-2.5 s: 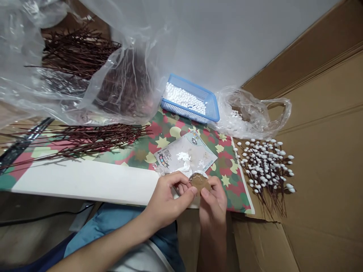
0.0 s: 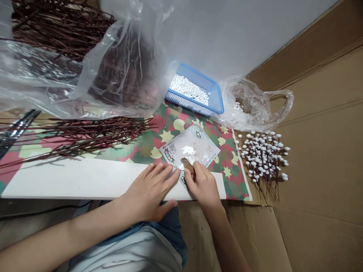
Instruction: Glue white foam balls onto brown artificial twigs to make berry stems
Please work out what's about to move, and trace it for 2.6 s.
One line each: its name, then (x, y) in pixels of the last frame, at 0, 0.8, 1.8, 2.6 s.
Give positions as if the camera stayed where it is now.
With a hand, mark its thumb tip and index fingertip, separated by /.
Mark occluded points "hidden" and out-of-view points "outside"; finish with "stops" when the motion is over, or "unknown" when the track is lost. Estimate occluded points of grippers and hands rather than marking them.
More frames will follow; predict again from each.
small brown cardboard scraper: (188, 165) (189, 165) (195, 163) (199, 165)
right hand: (189, 169)/(192, 178) (188, 168)/(193, 177) (196, 164)/(198, 168) (199, 167)/(201, 170)

